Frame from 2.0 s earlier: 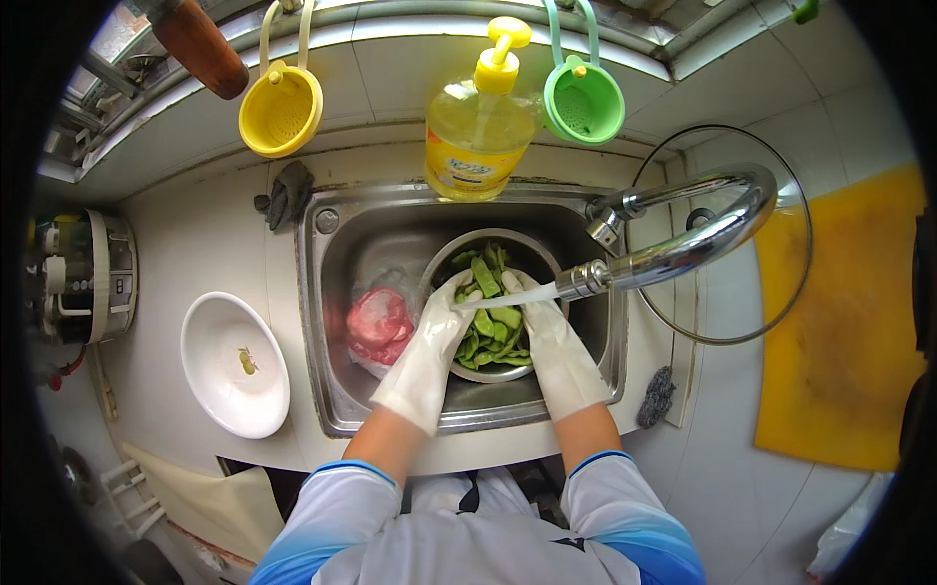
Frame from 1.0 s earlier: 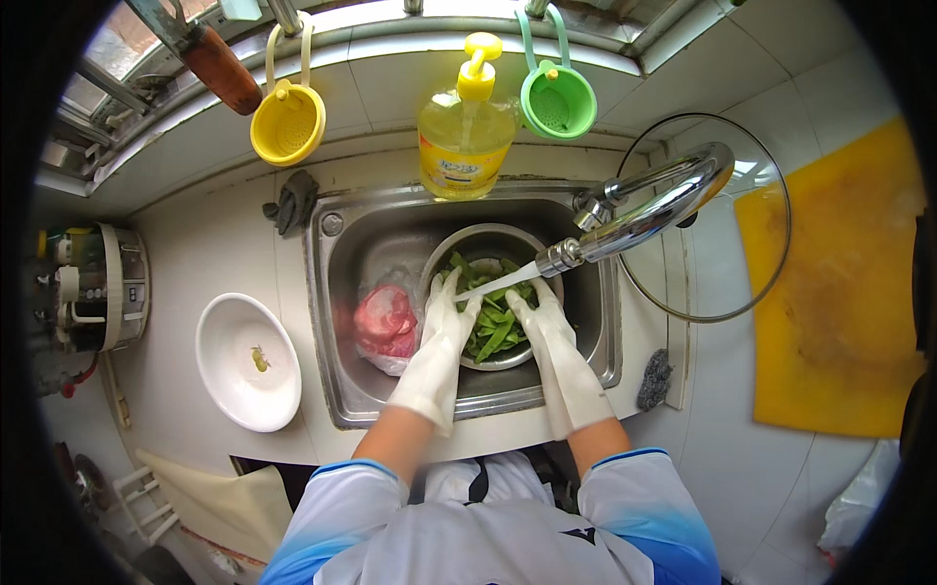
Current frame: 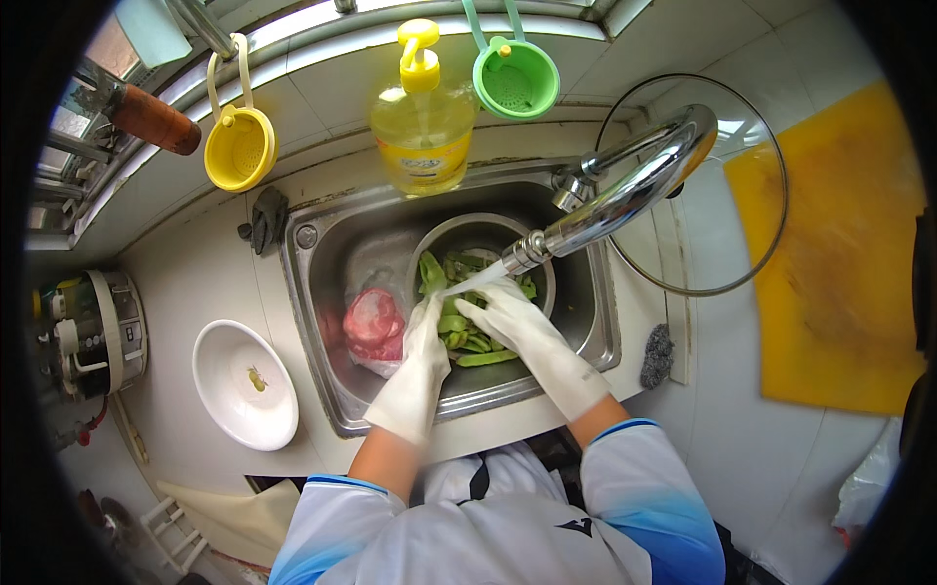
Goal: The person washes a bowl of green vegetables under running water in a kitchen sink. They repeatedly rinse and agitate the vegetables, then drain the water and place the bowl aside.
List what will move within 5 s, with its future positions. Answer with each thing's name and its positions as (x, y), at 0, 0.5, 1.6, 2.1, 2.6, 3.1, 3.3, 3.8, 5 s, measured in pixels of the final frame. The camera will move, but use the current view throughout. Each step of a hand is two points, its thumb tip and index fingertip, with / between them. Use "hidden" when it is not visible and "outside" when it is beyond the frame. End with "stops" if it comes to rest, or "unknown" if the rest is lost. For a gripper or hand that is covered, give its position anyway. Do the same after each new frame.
bunch of green bean pods: (466, 312) (471, 294) (470, 301) (483, 300) (483, 300) (478, 298) (472, 300) (478, 286) (482, 298)
left hand: (443, 303)/(434, 290) (434, 301)/(422, 293) (446, 261)/(442, 257) (454, 302)/(437, 281) (445, 301)/(431, 282) (450, 262)/(437, 253) (451, 279)/(448, 267) (473, 301)/(449, 264) (460, 251)/(470, 256)
right hand: (463, 305)/(469, 279) (500, 307)/(516, 268) (461, 250)/(458, 241) (559, 254)/(574, 232) (565, 231)/(575, 204) (471, 249)/(479, 244) (473, 266)/(466, 260) (497, 292)/(508, 252) (472, 256)/(474, 249)

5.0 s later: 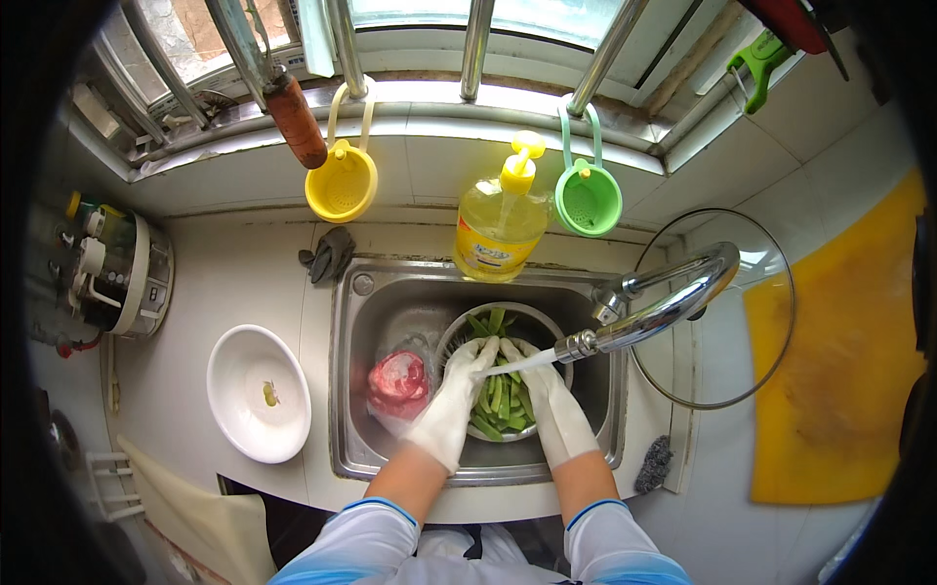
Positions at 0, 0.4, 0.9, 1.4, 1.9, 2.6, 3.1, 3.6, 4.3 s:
left hand: (494, 338)/(500, 346) (478, 350)/(468, 336) (503, 386)/(480, 358) (497, 350)/(483, 352) (484, 355)/(477, 343) (491, 334)/(479, 325) (501, 369)/(484, 346) (509, 357)/(498, 346) (510, 367)/(504, 349)
right hand: (503, 346)/(504, 341) (510, 340)/(521, 331) (521, 374)/(530, 357) (528, 351)/(536, 336) (514, 344)/(516, 342) (500, 325)/(510, 326) (531, 368)/(544, 358) (517, 367)/(523, 350) (531, 356)/(529, 343)

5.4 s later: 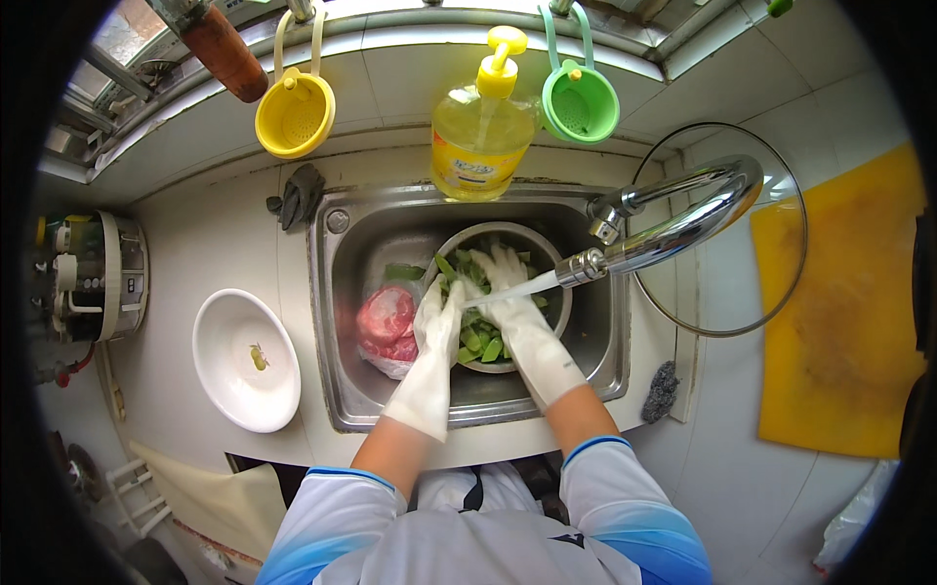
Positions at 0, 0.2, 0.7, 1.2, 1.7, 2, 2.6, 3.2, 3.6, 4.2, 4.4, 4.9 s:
bunch of green bean pods: (480, 310) (481, 311) (486, 299) (484, 294) (498, 293) (501, 290) (501, 290) (501, 290) (494, 295) (495, 299) (498, 296) (494, 310)
single green bean pod: hidden hidden (442, 360) (442, 360) (442, 360) (442, 360) (451, 371) (460, 383) hidden hidden hidden hidden
left hand: (458, 289)/(440, 276) (457, 290)/(445, 279) (407, 263)/(409, 249) (400, 279)/(400, 267) (400, 269)/(396, 262) (399, 259)/(396, 252) (408, 273)/(411, 261) (413, 344)/(421, 334) (441, 316)/(446, 305) (477, 294)/(478, 264) (482, 296)/(484, 269) (493, 268)/(485, 252)
right hand: (472, 290)/(483, 254) (486, 307)/(492, 265) (491, 345)/(480, 304) (479, 318)/(480, 283) (462, 355)/(454, 344) (470, 360)/(457, 327) (433, 379)/(440, 364) (463, 373)/(466, 375) (491, 307)/(512, 265) (495, 292)/(511, 253) (489, 293)/(505, 258) (505, 272)/(518, 248)

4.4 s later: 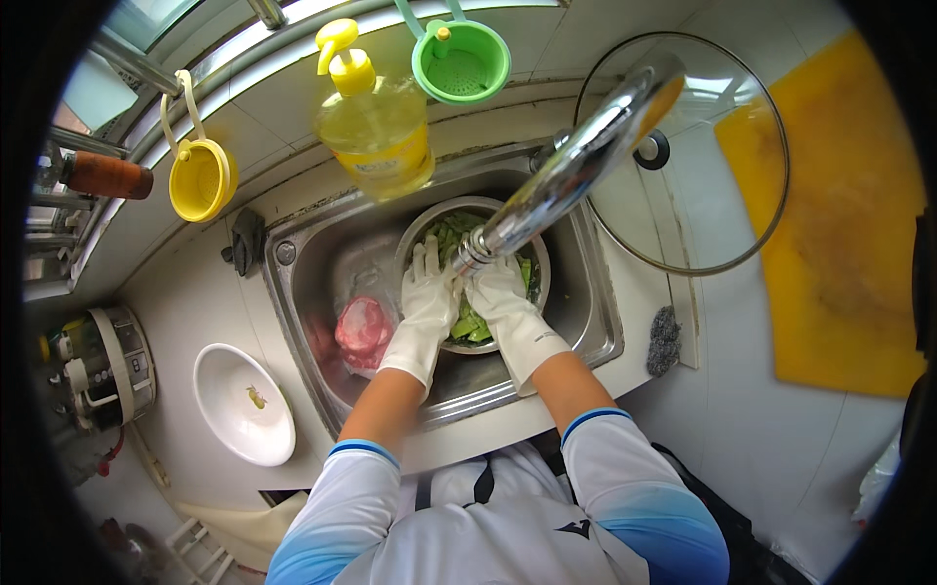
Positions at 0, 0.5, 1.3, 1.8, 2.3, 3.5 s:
bunch of green bean pods: (468, 278) (466, 295) (473, 293) (461, 296) (458, 295) (420, 320)
left hand: (454, 282)/(449, 254) (455, 252)/(446, 237) (450, 260)/(424, 244) (444, 256)/(446, 245) (423, 251)/(438, 231) (366, 260)/(387, 236)
right hand: (460, 278)/(466, 238) (466, 254)/(475, 225) (487, 252)/(503, 237) (468, 254)/(475, 239) (455, 279)/(471, 224) (391, 306)/(420, 223)

